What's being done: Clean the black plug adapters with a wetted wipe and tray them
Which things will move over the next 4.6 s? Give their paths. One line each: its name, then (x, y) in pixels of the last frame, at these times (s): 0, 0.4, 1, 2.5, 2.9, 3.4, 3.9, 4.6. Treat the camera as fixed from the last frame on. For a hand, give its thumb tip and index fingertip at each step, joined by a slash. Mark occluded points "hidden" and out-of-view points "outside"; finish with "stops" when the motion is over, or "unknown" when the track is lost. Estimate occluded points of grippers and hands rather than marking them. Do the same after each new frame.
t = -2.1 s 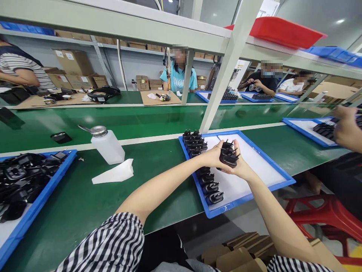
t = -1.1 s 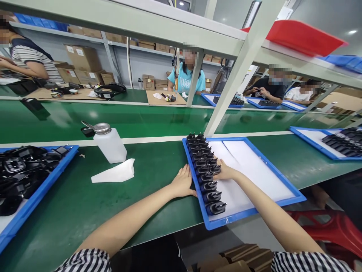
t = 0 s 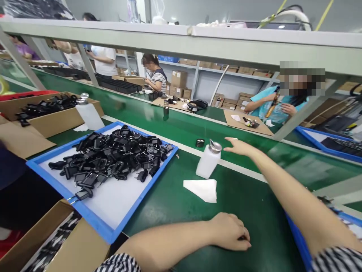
white wipe: (203, 189) (203, 189) (203, 189) (251, 217) (236, 256) outside (234, 267) outside
black adapter body: (200, 143) (196, 163) (188, 216) hidden (189, 208) stops
left hand: (249, 249)/(247, 241) (248, 247)/(248, 238) outside (235, 199)/(238, 203) (215, 258)/(227, 254) outside outside outside
right hand: (224, 149)/(223, 138) (213, 152)/(213, 150) (189, 218)/(189, 204) (278, 242)/(273, 238) outside outside outside outside

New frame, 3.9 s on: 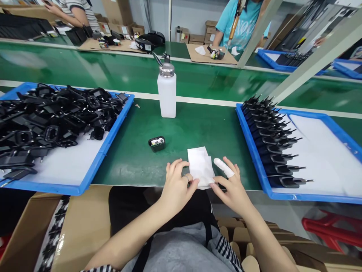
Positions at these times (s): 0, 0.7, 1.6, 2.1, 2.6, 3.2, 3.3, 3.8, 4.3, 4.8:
white wipe: (201, 167) (202, 171) (201, 161) (199, 153) (199, 151) (187, 149) (181, 145) (171, 57) (165, 63) (166, 60)
left hand: (196, 178)/(191, 183) (197, 187)/(196, 185) (196, 170)/(195, 170) (194, 151)/(190, 153) (198, 159)/(195, 154) (184, 145)/(183, 143) (176, 149)/(174, 140) (130, 157)/(134, 157) (133, 157)/(136, 159) (133, 157)/(135, 159)
right hand: (212, 181)/(212, 182) (210, 187)/(205, 181) (206, 177)/(205, 165) (203, 152)/(206, 155) (199, 146)/(204, 138) (190, 143)/(189, 141) (188, 137)/(188, 137) (171, 58)/(166, 58) (168, 67)/(162, 66) (168, 65)/(163, 64)

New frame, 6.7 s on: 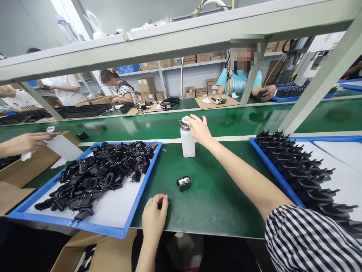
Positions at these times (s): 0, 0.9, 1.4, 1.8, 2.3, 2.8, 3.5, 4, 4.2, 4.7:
white wipe: (186, 121) (187, 120) (196, 121) (188, 180) (177, 189) (184, 180) (176, 192) (180, 185) stops
black adapter body: (183, 183) (183, 183) (183, 183) (183, 185) (181, 189) (184, 186) (183, 187) (184, 186) (185, 185) (180, 192)
left hand: (166, 196)/(165, 198) (166, 196)/(166, 198) (173, 196)/(168, 187) (185, 189)/(181, 184) stops
right hand: (189, 124)/(182, 121) (191, 121)/(185, 119) (202, 118)/(196, 117) (196, 176)/(190, 172) (196, 190)/(184, 189) (198, 180)/(187, 177) (191, 195)/(180, 191) (210, 168)/(212, 158) (187, 167)/(185, 159) (136, 183)/(133, 179)

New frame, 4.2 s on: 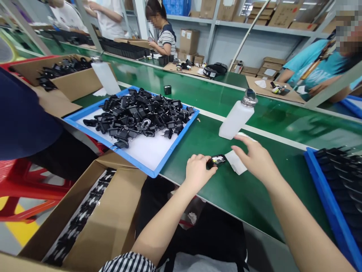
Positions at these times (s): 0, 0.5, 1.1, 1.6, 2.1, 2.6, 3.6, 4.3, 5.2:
black adapter body: (216, 161) (209, 164) (210, 163) (213, 161) (212, 162) (219, 164) (216, 162) (223, 164) (226, 166)
black plug cap with prongs: hidden hidden (170, 126) (223, 157) (219, 159) (227, 159) (221, 160) (224, 162) (227, 164)
left hand: (215, 167)/(211, 159) (214, 167)/(209, 160) (214, 167)/(210, 156) (219, 167)/(212, 152) (217, 167)/(215, 153) (226, 171)/(215, 156) (217, 169)/(220, 153) (215, 169)/(217, 163) unknown
right hand: (231, 145)/(229, 136) (167, 139)/(164, 133) (178, 128)/(172, 128) (226, 157)/(219, 153) (222, 160)/(219, 154) (228, 160)/(232, 164) (221, 163)/(222, 161) (223, 171)/(225, 164) (219, 172)/(223, 166)

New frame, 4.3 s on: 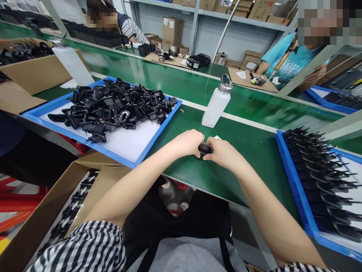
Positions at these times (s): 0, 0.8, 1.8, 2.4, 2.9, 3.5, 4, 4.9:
black adapter body: (205, 150) (207, 152) (204, 155) (202, 151) (240, 185) (355, 204) hidden hidden
black plug cap with prongs: (205, 148) (208, 150) (204, 153) (203, 150) (242, 185) (361, 202) hidden hidden
black adapter body: (150, 79) (150, 79) (249, 108) (244, 138) (243, 166) (228, 170) (226, 167) (225, 169)
right hand: (204, 157)/(206, 150) (201, 158)/(204, 152) (240, 107)/(252, 103) (236, 141)/(245, 129) (244, 193)/(248, 175) (345, 197)/(361, 197) outside (222, 173)/(224, 162)

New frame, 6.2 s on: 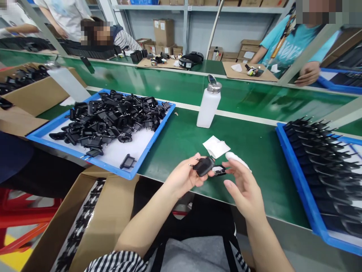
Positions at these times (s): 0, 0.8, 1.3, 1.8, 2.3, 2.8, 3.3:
black plug cap with prongs: (203, 166) (225, 167) (223, 168) (220, 170) (224, 170) (218, 170) hidden
left hand: (202, 153)/(210, 160) (224, 156)/(232, 163) (210, 168)/(205, 157) (219, 177)/(215, 167) (215, 176)/(212, 175) (216, 178)/(213, 170) (207, 187)/(208, 176)
right hand: (225, 177)/(228, 159) (229, 174)/(231, 150) (225, 168)/(223, 165) (221, 175)/(219, 158) (225, 174)/(219, 169) (220, 176)/(216, 168) unknown

